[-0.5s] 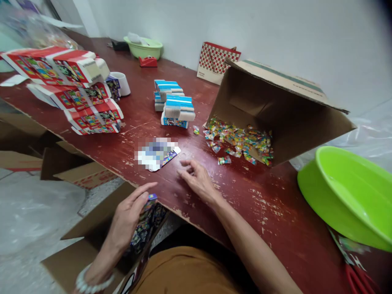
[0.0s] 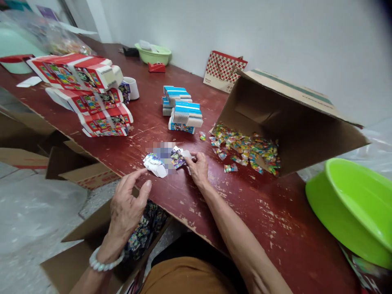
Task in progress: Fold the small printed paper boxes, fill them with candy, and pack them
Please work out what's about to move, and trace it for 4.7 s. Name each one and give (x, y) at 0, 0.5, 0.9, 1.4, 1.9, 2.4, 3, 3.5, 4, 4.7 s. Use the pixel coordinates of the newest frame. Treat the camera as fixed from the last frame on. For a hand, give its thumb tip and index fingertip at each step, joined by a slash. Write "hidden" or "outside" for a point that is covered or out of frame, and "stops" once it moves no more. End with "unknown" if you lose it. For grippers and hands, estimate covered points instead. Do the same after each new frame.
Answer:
small purple printed paper box: (173, 158) (201, 228) (200, 217) (203, 207) (204, 220) (203, 214) (201, 204) (183, 192) (210, 219) (203, 216)
small colorful wrapped candy: (230, 168) (230, 168) (230, 168) (230, 168) (230, 168) (230, 168) (230, 168) (215, 181) (209, 198) hidden
left hand: (148, 181)/(146, 170) (207, 226)/(215, 222) (213, 210)/(206, 214) (207, 209)/(195, 185) (205, 205)/(193, 189) (194, 188)/(205, 187) (207, 192)/(202, 181) (188, 186)/(176, 174) (210, 226)/(208, 206) (203, 196)/(206, 204)
right hand: (184, 157)/(187, 155) (206, 195)/(202, 194) (207, 200)/(202, 201) (210, 192)/(209, 189) (205, 197)/(205, 195) (203, 196)/(204, 197) (212, 182)/(207, 180) (217, 175)/(219, 175) (209, 190)/(209, 189) (211, 196)/(208, 182)

